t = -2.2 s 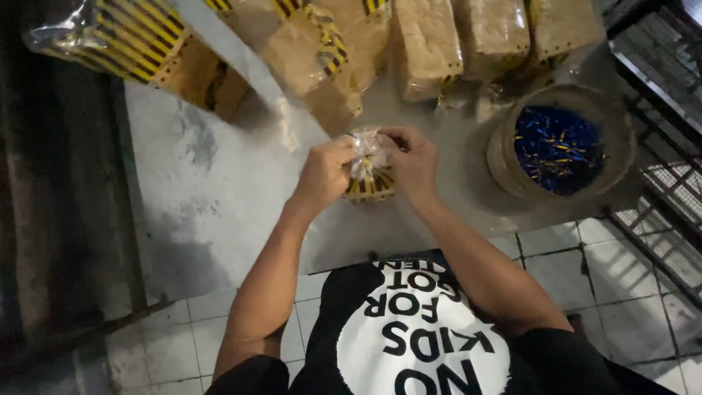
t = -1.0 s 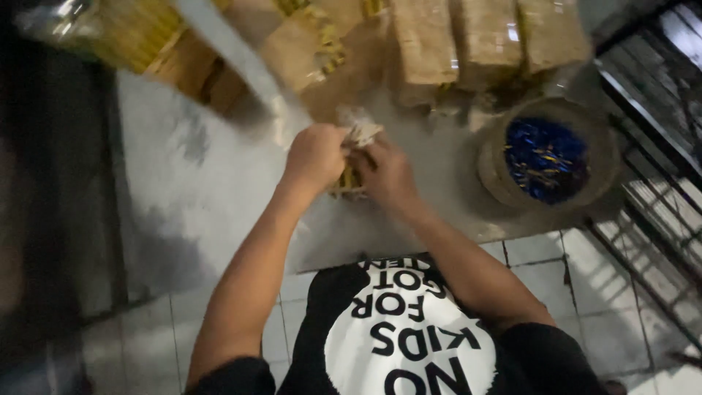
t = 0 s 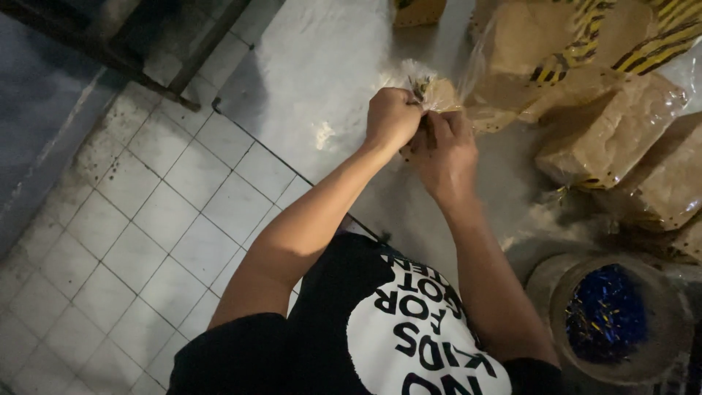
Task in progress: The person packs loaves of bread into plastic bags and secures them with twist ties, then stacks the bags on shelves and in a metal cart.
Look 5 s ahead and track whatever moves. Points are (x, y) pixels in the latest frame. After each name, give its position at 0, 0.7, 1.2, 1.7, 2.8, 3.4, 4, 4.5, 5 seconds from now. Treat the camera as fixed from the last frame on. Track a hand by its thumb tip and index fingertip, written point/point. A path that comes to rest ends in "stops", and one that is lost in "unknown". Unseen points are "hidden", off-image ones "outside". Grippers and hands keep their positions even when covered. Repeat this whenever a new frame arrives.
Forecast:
bagged bread loaf with yellow and black stripes: (430, 115) (438, 113) (430, 122) (423, 131) (432, 126) (424, 128) (432, 129) (428, 133) (446, 130)
left hand: (416, 109)/(416, 118) (421, 106)/(419, 114) (421, 101)/(418, 109) (422, 107)/(415, 118) (414, 113)/(408, 122) (417, 107)/(414, 124) (423, 109)/(420, 121) (425, 121)/(422, 128) (429, 149)/(403, 111)
right hand: (422, 130)/(427, 117) (428, 115)/(427, 117) (439, 111)/(435, 118) (434, 112)/(429, 115) (465, 94)/(454, 88) (434, 111)/(437, 124) (450, 114)/(440, 119) (439, 124)/(440, 134) (442, 156)/(452, 147)

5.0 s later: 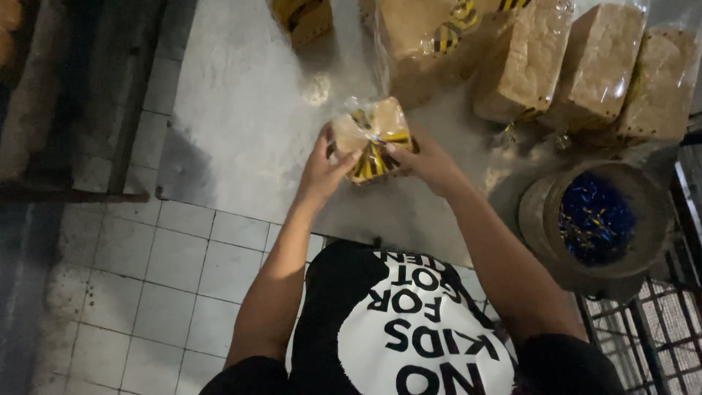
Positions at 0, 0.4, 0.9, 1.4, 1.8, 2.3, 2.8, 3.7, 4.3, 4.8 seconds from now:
bagged bread loaf with yellow and black stripes: (372, 140) (449, 154) (477, 158) (494, 158) stops
bagged bread loaf with yellow and black stripes and logo: (419, 44) (419, 44) (419, 44) (419, 44) (432, 34) (385, 122) (372, 121) (388, 160) (376, 132) (365, 134)
left hand: (371, 152)/(332, 125) (434, 209)/(441, 173) (465, 217)/(500, 195) (416, 72)/(373, 38) outside (365, 82)/(364, 80) (315, 73)/(332, 81) (418, 117)/(415, 117) (392, 153)/(363, 104) (350, 90)/(352, 91)
right hand: (387, 150)/(393, 136) (455, 233)/(475, 196) (469, 219)/(471, 209) (483, 226)/(481, 230) (509, 176)/(521, 156) (397, 94)/(403, 92) (416, 80)/(393, 103) (374, 134)/(397, 78) (359, 144)/(336, 92) (398, 138)/(431, 86)

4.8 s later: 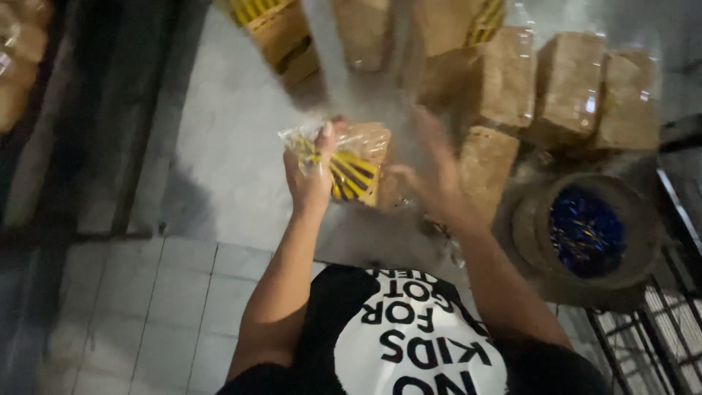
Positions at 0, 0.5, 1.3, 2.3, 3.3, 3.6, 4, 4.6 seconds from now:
bagged bread loaf with yellow and black stripes and logo: (353, 165) (361, 151) (361, 146) (373, 185) (369, 178) (369, 164) (367, 149) (415, 154)
left hand: (337, 125)/(340, 126) (340, 122)/(354, 112) (336, 87)/(345, 80) (376, 175)/(381, 135) (373, 166)/(376, 162) (362, 158)/(359, 149) (351, 147)/(343, 132) (412, 150)/(406, 142)
right hand: (385, 166)/(410, 118) (380, 190)/(384, 166) (376, 191)/(366, 171) (368, 167)/(359, 154) (370, 163)/(373, 156) (377, 155)/(380, 141) (567, 191)/(574, 189) (583, 234)/(584, 237)

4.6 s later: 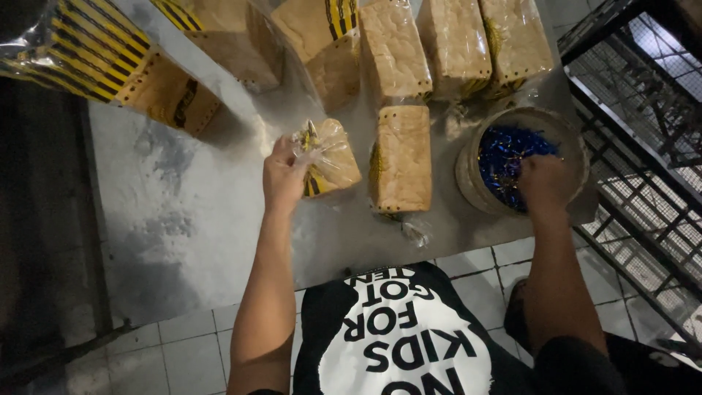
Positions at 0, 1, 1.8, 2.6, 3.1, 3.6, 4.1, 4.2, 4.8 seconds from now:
bagged bread loaf with yellow and black stripes and logo: (327, 159) (336, 162) (328, 159) (323, 161) (334, 172) stops
left hand: (322, 156)/(314, 150) (324, 148)/(327, 138) (302, 148)/(308, 161) (301, 152)/(297, 165) (309, 151)/(304, 135) (311, 146)/(311, 142) (307, 148)/(311, 149) stops
right hand: (523, 164)/(526, 167) (348, 141)/(331, 137) (331, 151)/(326, 152) (320, 156)/(325, 157) (335, 141)/(338, 145) (323, 156)/(324, 156) (322, 150)/(339, 158) (329, 140)/(335, 150) (327, 152)/(325, 152)

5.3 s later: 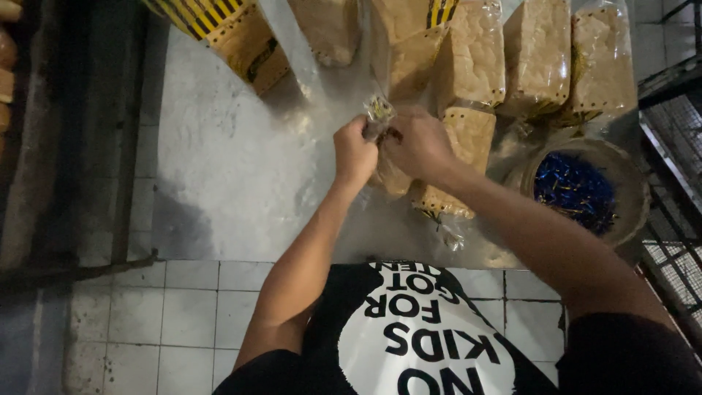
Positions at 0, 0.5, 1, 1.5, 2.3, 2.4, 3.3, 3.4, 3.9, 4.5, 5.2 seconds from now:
bagged bread loaf with yellow and black stripes: (458, 156) (458, 156) (458, 156) (458, 156) (440, 212) (437, 212) (595, 374) outside outside outside outside
bagged bread loaf with yellow and black stripes and logo: (392, 165) (399, 162) (394, 163) (388, 155) (378, 191) (379, 191) (527, 334) (585, 357) outside outside outside
left hand: (371, 134)/(378, 134) (381, 137)/(384, 133) (365, 140)/(377, 129) (371, 146)/(367, 117) (341, 184)/(347, 176) (353, 184)/(361, 179) (486, 364)/(484, 312) (540, 362)/(537, 323) outside outside outside
right hand: (387, 138)/(400, 144) (394, 139)/(398, 139) (390, 136)/(389, 135) (430, 133)/(439, 114) (441, 229)/(455, 223) (434, 221)/(449, 218) (596, 383)/(576, 344) outside/(649, 388) outside outside outside

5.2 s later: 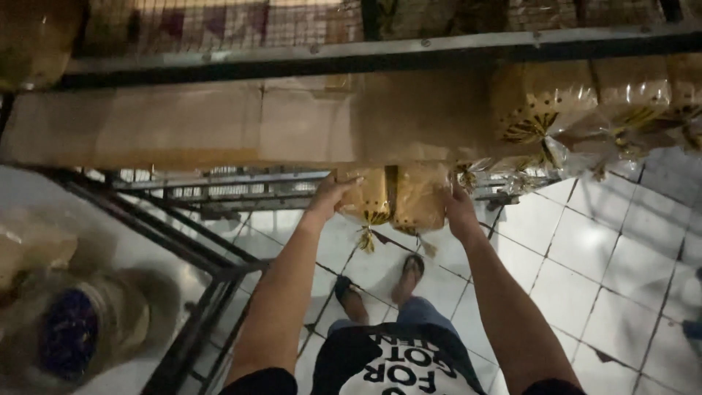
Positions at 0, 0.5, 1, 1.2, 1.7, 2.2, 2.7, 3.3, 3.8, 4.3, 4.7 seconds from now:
bagged bread loaf with yellow and black stripes: (420, 195) (415, 209) (421, 161) (421, 161) (421, 161) hidden hidden hidden hidden hidden hidden
bagged bread loaf with yellow and black stripes and logo: (364, 194) (358, 210) (393, 166) (384, 174) (384, 174) hidden hidden hidden hidden hidden hidden
tied bread loaf in clear bag: hidden hidden hidden hidden hidden hidden outside outside (130, 233) hidden hidden
tied bread loaf in clear bag: hidden hidden hidden hidden hidden hidden outside (3, 81) (203, 216) hidden hidden
left hand: (367, 178)/(355, 171) (355, 217)/(338, 207) (386, 158)/(376, 156) (370, 190)/(357, 190) (330, 383)/(324, 377) (6, 214)/(12, 197) outside outside (117, 297)/(133, 294) (162, 67)/(150, 72) (204, 308)/(213, 298)
right hand: (433, 182)/(440, 177) (432, 207)/(437, 194) (446, 185)/(456, 167) (437, 235)/(439, 221) (388, 295)/(382, 284) outside outside (33, 74)/(45, 22) (238, 254)/(237, 220) (221, 91)/(243, 84) (243, 139)/(235, 134)

